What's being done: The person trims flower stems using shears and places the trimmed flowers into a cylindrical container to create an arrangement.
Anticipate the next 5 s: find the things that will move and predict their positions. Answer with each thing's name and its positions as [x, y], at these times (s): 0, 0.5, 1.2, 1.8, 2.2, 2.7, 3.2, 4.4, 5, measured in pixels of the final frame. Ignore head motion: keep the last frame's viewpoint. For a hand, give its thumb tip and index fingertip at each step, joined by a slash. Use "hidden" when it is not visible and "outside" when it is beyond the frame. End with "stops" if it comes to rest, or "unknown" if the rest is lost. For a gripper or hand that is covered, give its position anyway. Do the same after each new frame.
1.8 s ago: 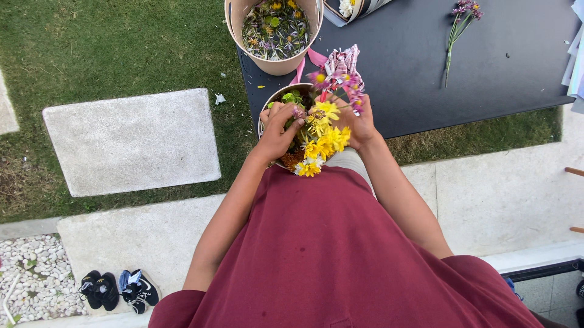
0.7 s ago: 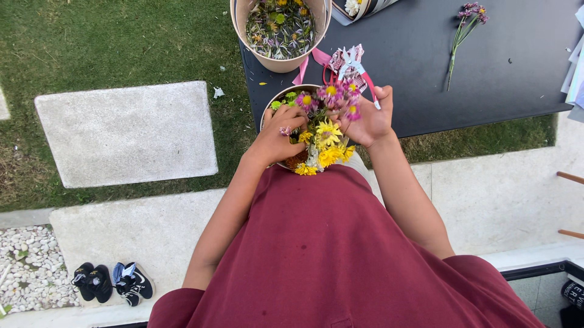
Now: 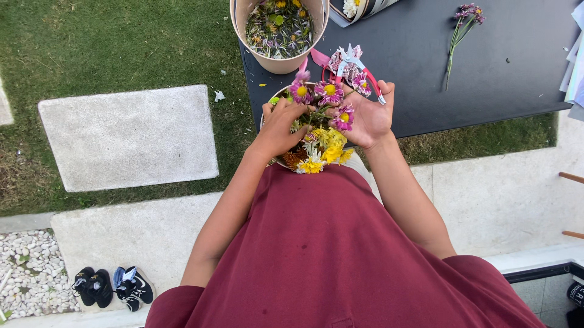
red-handled pruning shears: [352, 68] [350, 87] [318, 142] [321, 146] [371, 102] [348, 105] stops
pink checkered cloth: [345, 62] [345, 62] [345, 62] [345, 62] [345, 62] [345, 62] [375, 59] [346, 100] [345, 96]
pink daisy bunch: [324, 102] [234, 77] [193, 147] [199, 141] [212, 142] [273, 140] [307, 141] [347, 68] [485, 33]
left hand: [310, 127]/[310, 113] [295, 114]/[294, 107] [276, 123]/[272, 121] [282, 131]/[279, 128] [290, 129]/[290, 126] [326, 124]/[326, 123] [354, 116]/[358, 113] [377, 117]/[370, 120] [477, 81]/[465, 87]
right hand: [385, 80]/[329, 80] [357, 116]/[332, 95] [331, 154]/[315, 153] [325, 158]/[326, 172] [363, 117]/[376, 102] [342, 90]/[366, 60] [388, 65]/[393, 34] [357, 105]/[363, 82] [477, 72]/[475, 68]

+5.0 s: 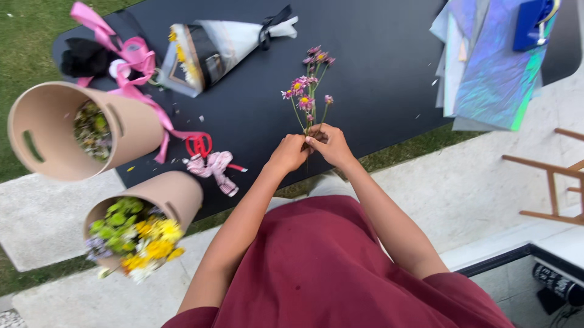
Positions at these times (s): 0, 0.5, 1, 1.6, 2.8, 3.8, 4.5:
pink checkered cloth: [214, 169] [214, 169] [214, 169] [214, 169] [214, 169] [214, 169] [199, 178]
pink daisy bunch: [304, 103] [312, 81] stops
golden yellow flower bunch: [159, 246] [159, 246] [159, 246] [159, 246] [91, 237] [61, 259] outside
pale yellow flower bunch: [169, 231] [169, 231] [169, 231] hidden [101, 240] [133, 213] [102, 223]
left hand: [311, 148]/[304, 153] [314, 108]/[305, 100] [313, 124]/[301, 115] [175, 230]/[178, 221] [115, 250]/[98, 227] [87, 247]/[78, 240] [53, 296]/[41, 301]
right hand: [309, 139]/[308, 134] [322, 104]/[326, 96] [322, 113]/[331, 92] [176, 220]/[162, 195] [126, 251]/[120, 221] [156, 219]/[147, 212] [216, 189]/[217, 167]

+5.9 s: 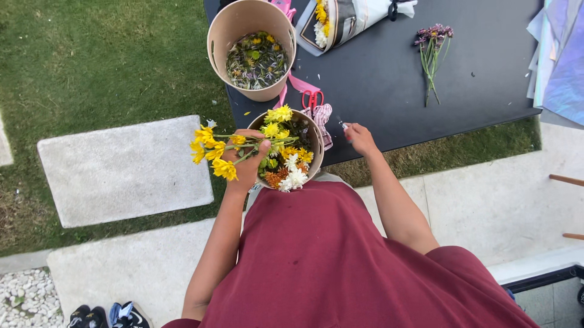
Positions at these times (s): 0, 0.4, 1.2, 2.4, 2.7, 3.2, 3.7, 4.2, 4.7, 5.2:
red-handled pruning shears: [346, 129] [356, 111] [298, 156] [312, 166] [318, 164] [348, 125] [350, 118] stops
pink checkered cloth: [318, 120] [318, 120] [318, 120] [318, 120] [318, 120] [318, 120] [318, 115] [331, 138] [322, 160] [333, 123]
golden yellow flower bunch: [224, 151] [230, 147] [201, 158] [213, 175] [225, 173] [233, 178] [226, 174] [250, 148] [272, 140] [196, 135]
left hand: [266, 137]/[262, 138] [273, 132]/[268, 133] [247, 141]/[242, 141] [261, 155]/[256, 156] [269, 154]/[264, 156] [274, 153]/[268, 156] [271, 152]/[265, 154] [299, 139]/[294, 139] [317, 142]/[312, 139] [262, 144]/[253, 141]
right hand: [346, 130]/[346, 135] [364, 117]/[365, 125] [305, 146]/[299, 155] [313, 165]/[311, 169] [319, 162]/[318, 168] [347, 127]/[353, 123] [319, 129]/[324, 107] [338, 142]/[325, 130] [329, 158]/[326, 148] [339, 127]/[353, 106]

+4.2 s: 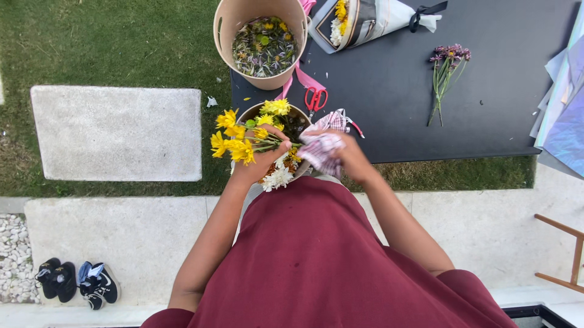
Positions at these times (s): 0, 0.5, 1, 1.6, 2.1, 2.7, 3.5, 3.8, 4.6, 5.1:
red-handled pruning shears: [352, 124] [352, 124] [352, 124] [352, 124] [352, 124] [352, 124] [352, 124] [352, 124] [345, 122] [349, 140]
pink checkered cloth: [322, 144] [312, 162] [331, 127] [314, 108] stops
golden yellow flower bunch: [237, 138] [261, 134] [182, 116] [370, 97] [436, 68] [423, 74] stops
pale yellow flower bunch: [273, 112] [273, 112] [273, 112] [273, 112] [273, 112] [273, 112] [267, 115] [275, 123] [242, 134] [240, 125]
left hand: [288, 139]/[284, 138] [307, 145]/[303, 141] [249, 138]/[240, 132] [388, 139]/[377, 115] [428, 140]/[410, 124] [392, 135]/[381, 125] [257, 149]/[256, 141] [278, 143]/[266, 136] [280, 146]/[274, 133] [274, 133]/[273, 126]
right hand: [328, 149]/[318, 134] [317, 162]/[316, 152] [333, 133]/[352, 115] [371, 146]/[369, 140] [425, 100]/[429, 100] [406, 107]/[417, 97] [273, 134]/[282, 115] [282, 139]/[289, 136] [328, 142]/[361, 125] [334, 154]/[340, 148]

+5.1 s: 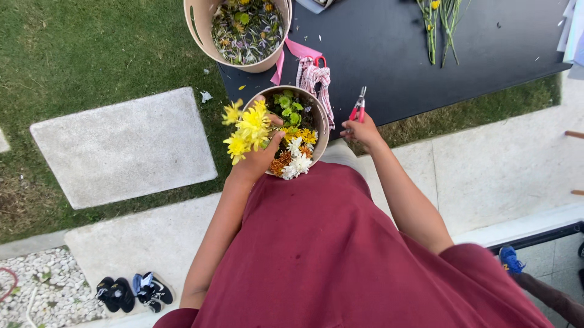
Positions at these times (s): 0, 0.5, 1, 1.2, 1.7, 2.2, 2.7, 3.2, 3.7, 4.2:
red-handled pruning shears: [359, 108] [302, 145] [301, 155] [302, 154] [321, 139] [348, 88] [357, 87] stops
pink checkered cloth: [315, 82] [315, 82] [315, 82] [315, 82] [315, 82] [315, 82] [318, 85] [323, 131] [315, 138] [331, 116]
pale yellow flower bunch: [247, 128] [204, 150] [198, 167] [195, 166] [203, 158] [208, 153] [213, 130] [275, 85] [267, 83] [290, 62]
left hand: [284, 128]/[281, 121] [255, 137]/[251, 139] [252, 147]/[247, 150] [245, 146]/[241, 148] [250, 141]/[247, 144] [256, 141]/[251, 143] [267, 127]/[262, 128] [325, 114]/[323, 110] [312, 125]/[308, 122] [334, 103]/[328, 99]
right hand: [346, 126]/[351, 119] [302, 159]/[304, 168] [305, 167]/[301, 173] [307, 167]/[301, 172] [321, 151]/[315, 152] [336, 100]/[362, 86] [319, 77]/[323, 75] [330, 141]/[337, 122] [321, 145]/[317, 134] [356, 116]/[360, 89]

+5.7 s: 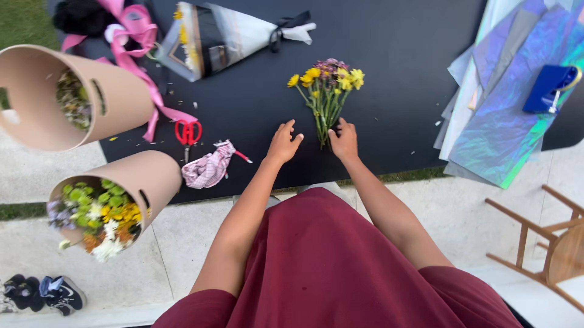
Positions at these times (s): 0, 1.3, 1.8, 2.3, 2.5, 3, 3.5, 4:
orange flower bunch: [92, 241] [88, 216] [106, 199] [40, 233] [14, 251] [33, 246] [27, 213] [9, 228]
white flower bunch: [108, 246] [86, 226] [79, 229] [65, 241] [47, 253] outside stops
left hand: [301, 136]/[291, 122] [58, 251]/[49, 234] [78, 222]/[74, 205] outside outside outside outside [23, 233]/[30, 226]
right hand: [330, 132]/[339, 120] [86, 227]/[82, 221] [88, 231]/[73, 216] [63, 249]/[46, 237] [36, 252]/[26, 243] [45, 235]/[38, 226] [33, 236]/[34, 235] [166, 178]/[164, 166]

